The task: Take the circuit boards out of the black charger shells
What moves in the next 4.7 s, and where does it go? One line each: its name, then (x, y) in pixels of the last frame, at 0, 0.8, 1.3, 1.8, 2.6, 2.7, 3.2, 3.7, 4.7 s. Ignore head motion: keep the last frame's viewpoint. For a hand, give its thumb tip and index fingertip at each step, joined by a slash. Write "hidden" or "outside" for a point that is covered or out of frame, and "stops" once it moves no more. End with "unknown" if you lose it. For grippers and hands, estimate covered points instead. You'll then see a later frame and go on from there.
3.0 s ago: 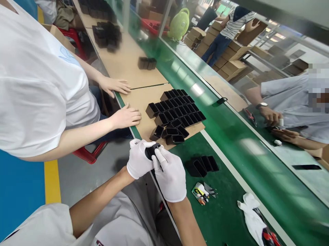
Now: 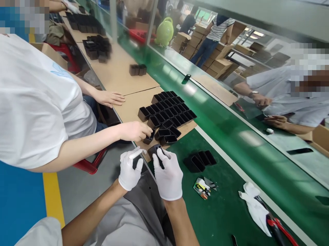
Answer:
assembled black charger: (156, 153) (198, 181) (233, 203) (246, 202) (229, 148) (226, 146) (216, 136) stops
black charger shell: (194, 164) (194, 164) (194, 164) (194, 164) (194, 164) (194, 164) (194, 164) (193, 170) (255, 227)
green circuit board with plug cap: (204, 188) (204, 188) (204, 188) (204, 188) (204, 188) (204, 188) (203, 199) (236, 209) hidden
left hand: (139, 158)/(141, 151) (143, 163)/(144, 159) (254, 228)/(257, 193) (254, 215)/(262, 192) (239, 153)/(235, 148) (235, 150)/(231, 144) (242, 182)/(234, 166) (196, 175)/(193, 156) (234, 231)/(275, 211)
right hand: (157, 155)/(156, 148) (210, 185)/(195, 171) (256, 211)/(233, 191) (269, 207)/(264, 210) (255, 157)/(251, 160) (227, 188)/(239, 200) (193, 201)/(203, 201) (225, 197)/(223, 200) unknown

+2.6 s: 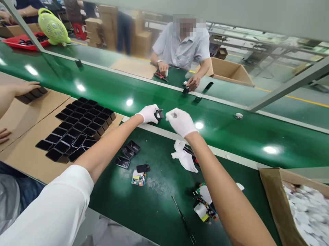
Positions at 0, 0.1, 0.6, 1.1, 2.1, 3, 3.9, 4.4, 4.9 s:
assembled black charger: (159, 115) (156, 114) (144, 111) stops
black charger shell: (122, 162) (122, 162) (122, 162) (123, 160) (136, 196) (132, 207) hidden hidden hidden
green circuit board with plug cap: (139, 176) (139, 176) (140, 179) (156, 173) hidden (138, 219) (132, 212) (131, 209) (131, 203)
left hand: (162, 116)/(159, 113) (158, 115)/(156, 112) (131, 157)/(127, 145) (129, 162)/(117, 149) (136, 204)/(139, 175) (151, 209)/(138, 184) unknown
right hand: (163, 116)/(165, 119) (151, 157)/(161, 160) (135, 186)/(145, 178) (148, 167)/(151, 170) unknown

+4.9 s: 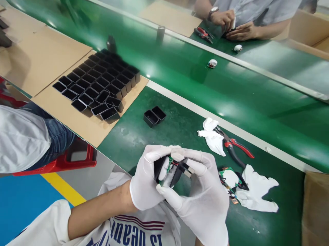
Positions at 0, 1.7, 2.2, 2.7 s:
black charger shell: hidden (172, 161) (184, 159) (187, 161)
green circuit board with plug cap: (169, 171) (178, 158) hidden hidden
right hand: (159, 177)/(174, 160) (169, 173)/(171, 171) (196, 154)/(181, 147) (183, 154)/(172, 145)

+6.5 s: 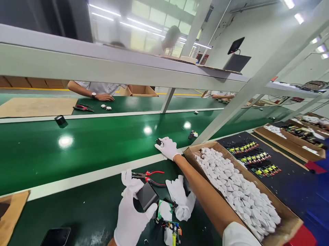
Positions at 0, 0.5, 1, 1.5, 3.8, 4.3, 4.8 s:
black charger shell: (147, 196) (148, 193) (147, 194) (143, 190) hidden hidden (146, 231)
green circuit board with plug cap: (159, 142) (149, 155) (132, 175) stops
green circuit board with plug cap: (193, 135) (184, 134) (176, 133) (167, 132) hidden outside outside

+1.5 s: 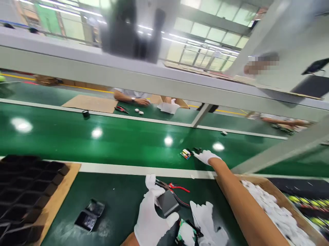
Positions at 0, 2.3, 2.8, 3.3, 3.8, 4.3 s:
black charger shell: (168, 203) hidden hidden (172, 245) outside outside
green circuit board with plug cap: (197, 150) hidden outside outside outside outside

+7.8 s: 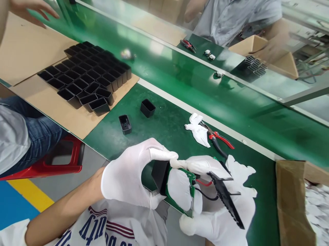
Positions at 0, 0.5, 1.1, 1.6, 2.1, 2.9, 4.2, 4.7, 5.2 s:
black charger shell: (161, 176) (159, 175) (157, 171) (154, 168) (153, 167) (150, 166) (149, 168) (148, 169) (145, 167)
green circuit board with plug cap: (182, 190) (175, 185) (172, 180) (169, 176) (168, 175) (165, 172) (162, 178) (167, 184) (162, 181)
left hand: (163, 189)/(179, 160) (160, 189)/(178, 159) (160, 188)/(175, 158) (159, 183)/(172, 155) (157, 181)/(171, 155) (159, 183)/(172, 156) (155, 189)/(165, 148) (158, 188)/(163, 155) (157, 192)/(161, 155)
right hand: (166, 221)/(185, 167) (159, 210)/(181, 164) (153, 193)/(175, 165) (152, 186)/(173, 166) (152, 185)/(171, 162) (149, 181)/(168, 166) (144, 185)/(160, 162) (155, 203)/(171, 165) (148, 193)/(165, 162)

